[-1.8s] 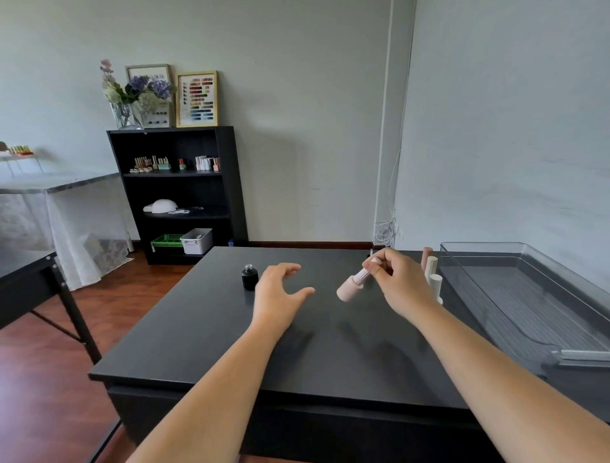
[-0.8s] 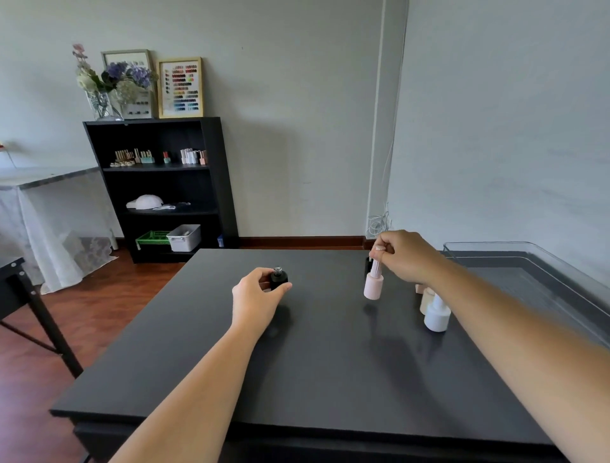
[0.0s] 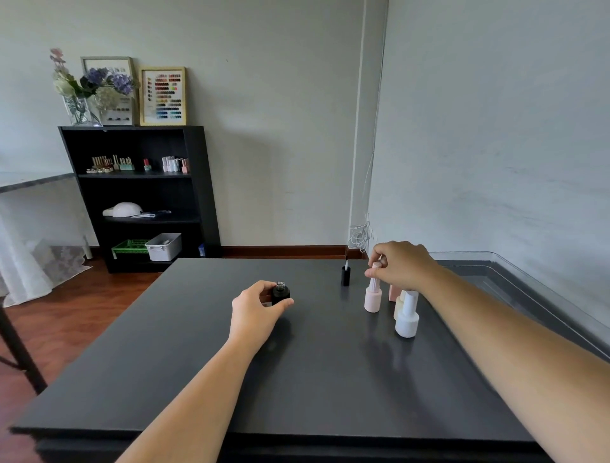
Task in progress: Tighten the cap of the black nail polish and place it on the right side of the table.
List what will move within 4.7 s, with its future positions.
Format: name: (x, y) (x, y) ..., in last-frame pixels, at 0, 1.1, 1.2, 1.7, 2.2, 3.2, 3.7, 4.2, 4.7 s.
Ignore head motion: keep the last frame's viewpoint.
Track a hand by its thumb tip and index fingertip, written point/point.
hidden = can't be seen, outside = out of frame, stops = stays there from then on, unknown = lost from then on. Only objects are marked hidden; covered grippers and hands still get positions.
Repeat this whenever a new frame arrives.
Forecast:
black nail polish bottle: (280, 294) (272, 293) (271, 293) (270, 293) (280, 312) (275, 326) (277, 332) stops
black brush cap: (346, 276) (343, 277) (342, 277) (328, 273) (330, 338) (334, 312) (322, 322) (318, 326) (322, 324)
left hand: (292, 301)/(281, 288) (286, 300)/(274, 291) (286, 300)/(274, 291) (285, 298)/(272, 290) (296, 317)/(284, 304) (287, 326)/(279, 312) (290, 337)/(286, 320) (289, 340)/(289, 320) (287, 339)/(284, 319)
right hand: (364, 269)/(371, 267) (344, 276)/(344, 267) (343, 276)/(342, 268) (328, 273)/(325, 268) (330, 338)/(327, 328) (330, 312)/(323, 292) (323, 319)/(320, 320) (316, 326)/(312, 321) (321, 325)/(314, 316)

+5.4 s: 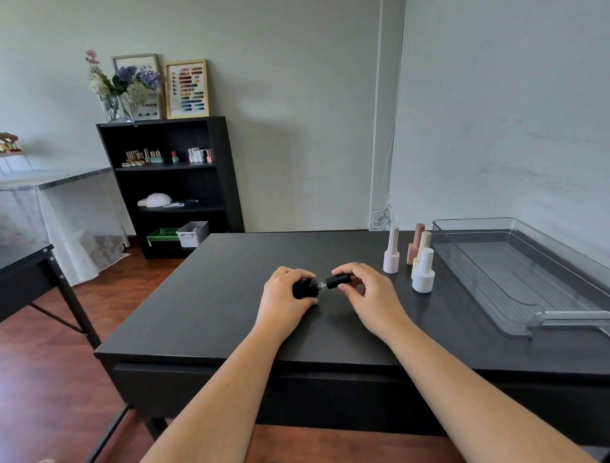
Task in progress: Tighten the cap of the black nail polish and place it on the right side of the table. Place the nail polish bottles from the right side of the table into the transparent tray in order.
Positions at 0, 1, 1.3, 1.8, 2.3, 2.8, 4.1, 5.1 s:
black nail polish bottle: (305, 288) (306, 289) (307, 290) (307, 291) (307, 289) (307, 289) (518, 231) (511, 232)
black brush cap: (338, 280) (331, 284) (329, 286) (331, 290) (325, 287) (330, 287) (536, 208) (516, 214)
white nail polish bottle: (423, 276) (423, 276) (423, 276) (423, 276) (423, 276) (423, 276) (430, 276) (493, 229)
left hand: (316, 299)/(316, 278) (320, 300)/(316, 280) (320, 302)/(318, 284) (321, 302)/(319, 282) (320, 301)/(318, 281) (320, 301)/(319, 282) (433, 257)/(428, 258) (496, 213)/(492, 210)
right hand: (341, 287)/(332, 276) (335, 285)/(335, 284) (334, 284)/(334, 283) (334, 277)/(344, 301) (331, 280)/(334, 288) (332, 287)/(332, 286) (524, 204)/(524, 207) (509, 214)/(507, 214)

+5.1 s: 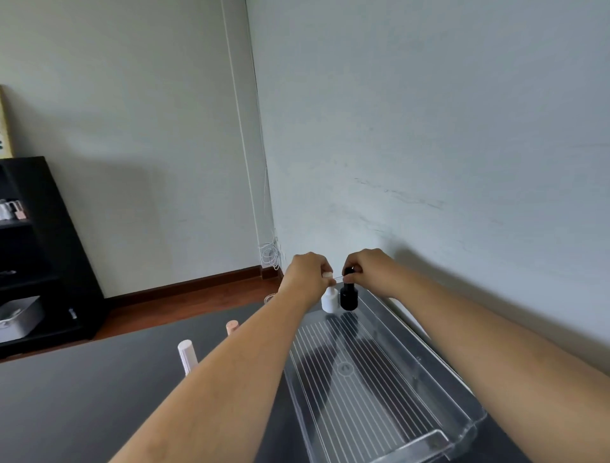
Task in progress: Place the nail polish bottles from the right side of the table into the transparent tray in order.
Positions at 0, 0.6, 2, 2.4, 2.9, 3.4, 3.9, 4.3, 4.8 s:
light pink nail polish bottle: (191, 365) hidden (229, 296) (290, 301) (297, 309) stops
dusty rose nail polish bottle: (232, 327) hidden (269, 292) (310, 296) (314, 304) stops
cream nail polish bottle: (233, 389) (233, 389) (233, 389) (233, 389) (233, 389) (233, 389) (236, 389) (257, 328) (284, 314)
left hand: (330, 278)/(328, 272) (316, 268)/(313, 253) (225, 262)/(226, 257) (284, 271)/(287, 270) (295, 284)/(297, 278) (278, 285)/(274, 272) (241, 371)/(249, 355) (247, 298)/(251, 295) (281, 289)/(282, 280)
right hand: (344, 276)/(343, 275) (349, 263)/(346, 253) (269, 263)/(263, 264) (314, 271)/(305, 274) (314, 272)/(305, 274) (317, 276)/(312, 266) (323, 375)/(326, 335) stops

